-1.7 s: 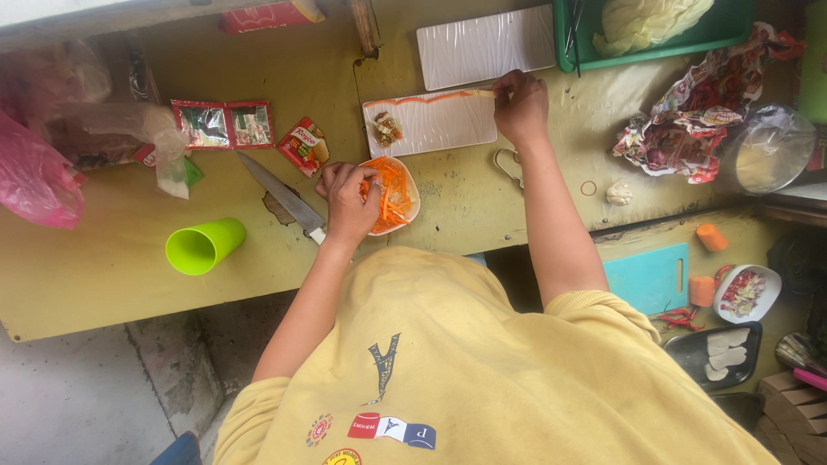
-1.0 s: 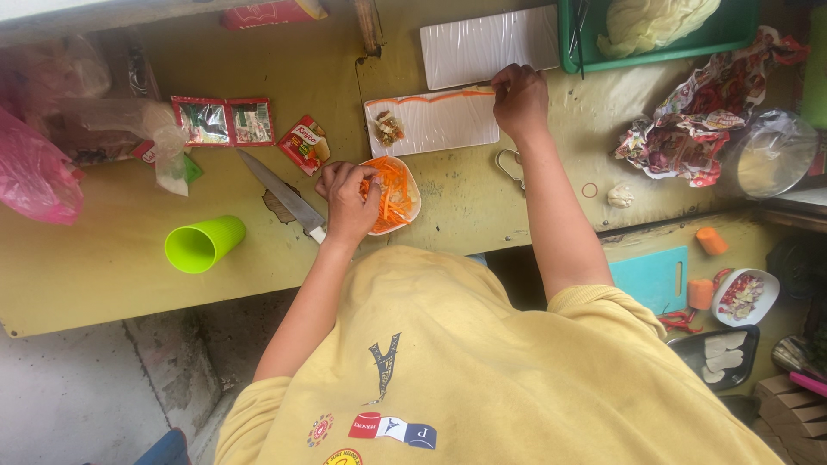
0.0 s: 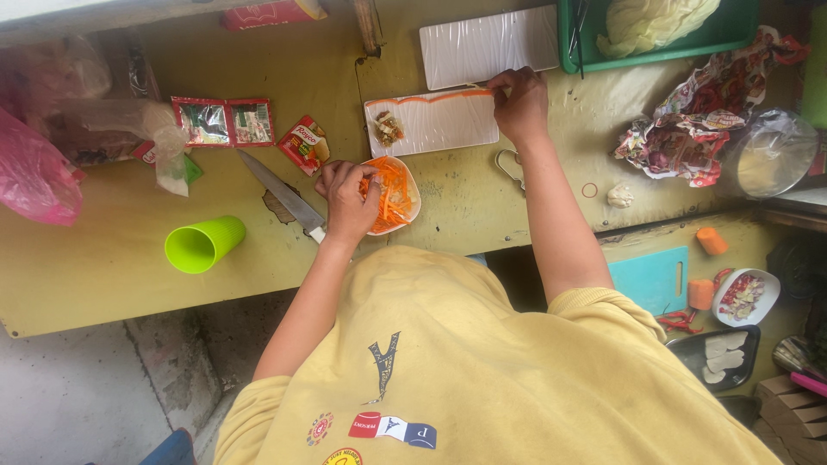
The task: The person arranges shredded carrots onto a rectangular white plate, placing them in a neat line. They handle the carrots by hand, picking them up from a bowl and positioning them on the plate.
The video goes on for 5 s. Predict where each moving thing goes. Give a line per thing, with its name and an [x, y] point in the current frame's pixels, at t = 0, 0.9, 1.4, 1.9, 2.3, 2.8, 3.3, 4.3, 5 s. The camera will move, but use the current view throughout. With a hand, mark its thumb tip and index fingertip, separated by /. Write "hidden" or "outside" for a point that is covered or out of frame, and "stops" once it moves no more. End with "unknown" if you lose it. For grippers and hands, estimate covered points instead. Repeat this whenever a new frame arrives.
thin pale vegetable strip: hidden hidden hidden hidden [415, 191] [403, 189] [395, 135] [394, 93] [398, 89]
left hand: [375, 182]/[373, 175] [373, 183]/[372, 176] [363, 198]/[359, 186] [373, 217]/[367, 196] [379, 206]/[376, 191] [402, 197]/[399, 191] [385, 147]/[384, 140] [385, 101]/[385, 97] [385, 112]/[391, 108]
right hand: [498, 90]/[493, 87] [497, 99]/[499, 80] [416, 196]/[410, 186] [410, 208]/[405, 190] [421, 189]/[419, 188] [415, 190]/[413, 184] [409, 140]/[409, 133] [408, 97]/[406, 91] [416, 90]/[413, 84]

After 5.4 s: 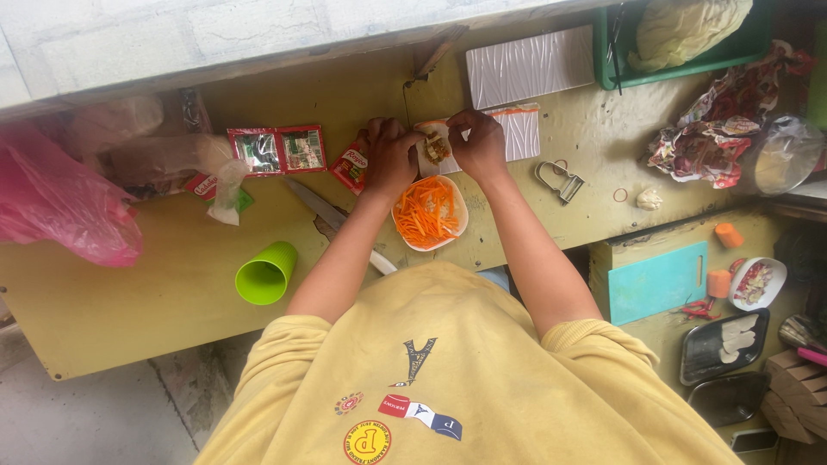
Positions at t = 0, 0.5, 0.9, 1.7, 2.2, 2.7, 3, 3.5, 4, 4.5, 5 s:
thin pale vegetable strip: [432, 123] [414, 149] stops
thin pale vegetable strip: hidden hidden hidden hidden hidden [430, 223] [429, 225] [427, 224] [427, 155] [441, 128] [438, 129]
left hand: [410, 147]/[422, 140] [410, 153]/[421, 142] [398, 179]/[396, 178] [418, 249]/[415, 233] [416, 249]/[416, 232] [414, 246]/[414, 229] [418, 239]/[418, 222] [417, 232]/[414, 229] [412, 162]/[412, 162] [420, 141]/[421, 144] [421, 140]/[420, 137]
right hand: [456, 130]/[452, 124] [464, 153]/[460, 146] [459, 216]/[453, 207] [439, 236]/[428, 219] [433, 232]/[427, 226] [435, 227]/[436, 218] [437, 229]/[434, 221] [439, 226]/[438, 218] [462, 156]/[462, 152] [457, 127]/[456, 122] [458, 127]/[456, 123]

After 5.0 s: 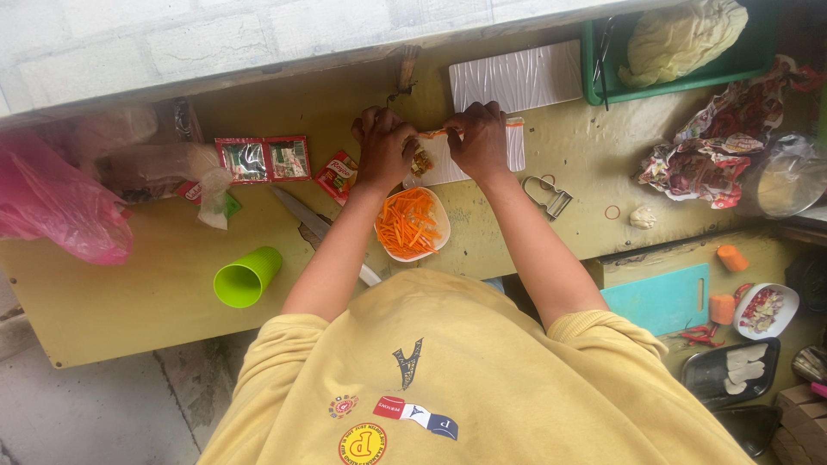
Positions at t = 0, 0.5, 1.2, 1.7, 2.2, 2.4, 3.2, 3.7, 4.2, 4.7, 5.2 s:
thin pale vegetable strip: [430, 132] [431, 131] [426, 132] [428, 131] [430, 129] [430, 130] [432, 130] [429, 154] stops
left hand: [414, 143]/[412, 139] [413, 141]/[415, 134] [412, 144]/[415, 130] [414, 143]/[417, 133] [418, 138]/[419, 132] [418, 142]/[419, 132] [417, 135]/[416, 130] [388, 187]/[382, 171] [382, 247]/[386, 237] [392, 252]/[394, 238] [417, 249]/[416, 240]
right hand: [451, 130]/[448, 126] [454, 131]/[448, 126] [436, 147]/[438, 128] [436, 142]/[437, 130] [437, 143]/[435, 126] [439, 142]/[435, 127] [441, 140]/[436, 120] [471, 198]/[480, 163] [424, 247]/[424, 234] [424, 244]/[426, 238] [437, 237]/[431, 236]

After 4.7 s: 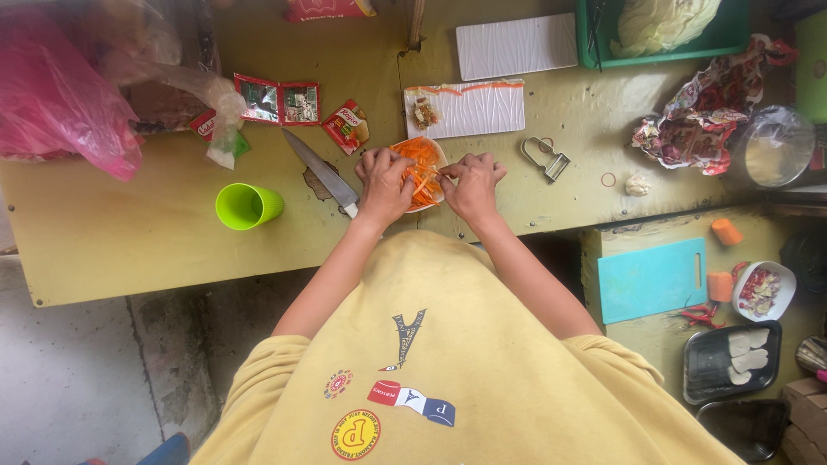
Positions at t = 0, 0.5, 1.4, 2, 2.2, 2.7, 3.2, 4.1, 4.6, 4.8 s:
thin pale vegetable strip: hidden [438, 171] [491, 79] [499, 70] [499, 71] [499, 69] [499, 68] [501, 68] stops
left hand: [409, 181]/[413, 166] [434, 178]/[434, 168] [475, 97]/[476, 94] [480, 84]/[484, 81] [480, 87]/[485, 83] [487, 89]/[489, 81] [488, 87]/[488, 81] [489, 83]/[494, 71] [487, 84]/[491, 74] [489, 82]/[494, 67]
right hand: [441, 179]/[442, 173] [453, 173]/[447, 173] [507, 89]/[507, 83] [518, 74]/[514, 68] [518, 75]/[515, 67] [515, 81]/[510, 68] [513, 79]/[511, 70] [516, 75]/[516, 70] [510, 79]/[510, 64] [514, 77]/[513, 57]

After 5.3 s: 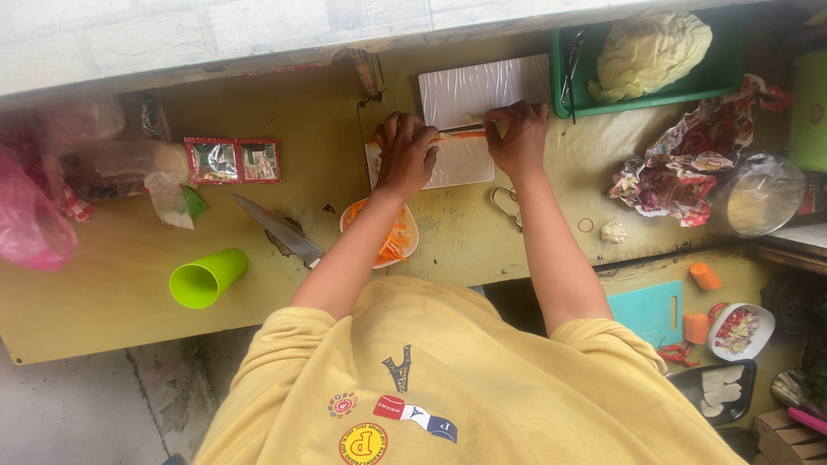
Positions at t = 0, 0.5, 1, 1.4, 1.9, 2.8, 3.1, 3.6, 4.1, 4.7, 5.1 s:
white bowl of shredded carrots: [382, 231] [382, 231] [382, 231] [382, 231] [382, 231] [382, 231] [358, 227] [342, 228] [331, 232] [319, 247] [316, 264]
metal vegetable peeler: [508, 205] [508, 205] [508, 205] [508, 205] [508, 205] [508, 205] [508, 205] [508, 205] [508, 205] [444, 268] [387, 267]
thin pale vegetable strip: [460, 130] [472, 120] [458, 130] [444, 133] [419, 137] stops
left hand: [433, 150]/[435, 137] [439, 145]/[440, 132] [440, 140]/[440, 131] [418, 154]/[421, 129] [382, 169]/[383, 147] [316, 228]/[309, 213] [320, 258]/[304, 235] [321, 263]/[297, 236] [309, 249]/[286, 225] [305, 242]/[284, 221] [330, 223]/[315, 193]
right hand: [492, 123]/[488, 120] [486, 125]/[483, 122] [480, 136]/[478, 137] [473, 145]/[472, 129] [470, 152]/[472, 133] [408, 233]/[415, 214] [380, 257]/[388, 236] [360, 271]/[368, 249] [406, 253]/[414, 235] [471, 243]/[485, 220] [428, 228]/[430, 205]

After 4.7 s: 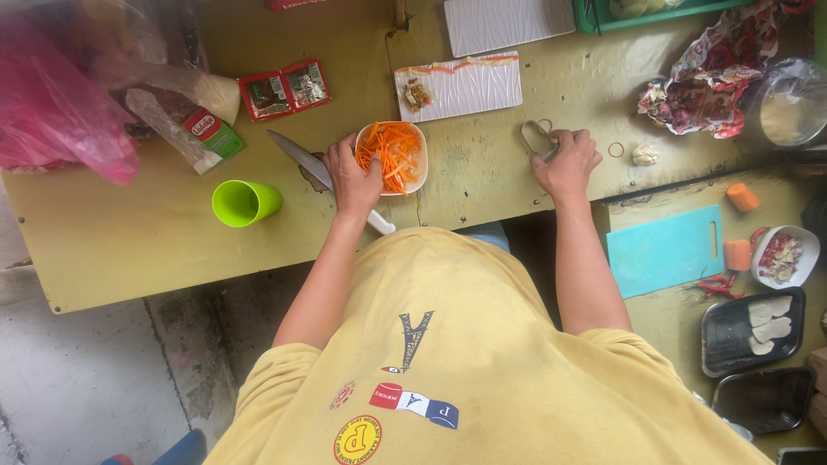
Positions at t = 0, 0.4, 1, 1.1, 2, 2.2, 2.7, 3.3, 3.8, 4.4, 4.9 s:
metal vegetable peeler: [541, 142] [498, 125] [462, 110] [458, 111] [446, 94] [443, 92] [442, 91] [440, 94] [455, 111] [479, 149] [501, 147]
left hand: [374, 159]/[354, 137] [398, 138]/[385, 105] [409, 133]/[401, 95] [410, 132]/[400, 96] [410, 131]/[401, 95] [411, 132]/[402, 96] [411, 133]/[401, 95] [410, 134]/[402, 94] [383, 134]/[381, 96] [404, 175]/[410, 162] [400, 176]/[403, 152]
right hand: [537, 158]/[553, 132] [497, 139]/[501, 112] [466, 128]/[464, 97] [464, 127]/[462, 96] [463, 102]/[449, 72] [461, 101]/[448, 71] [457, 99]/[445, 68] [456, 102]/[445, 70] [462, 129]/[461, 101] [462, 160]/[464, 139] [416, 173]/[410, 151]

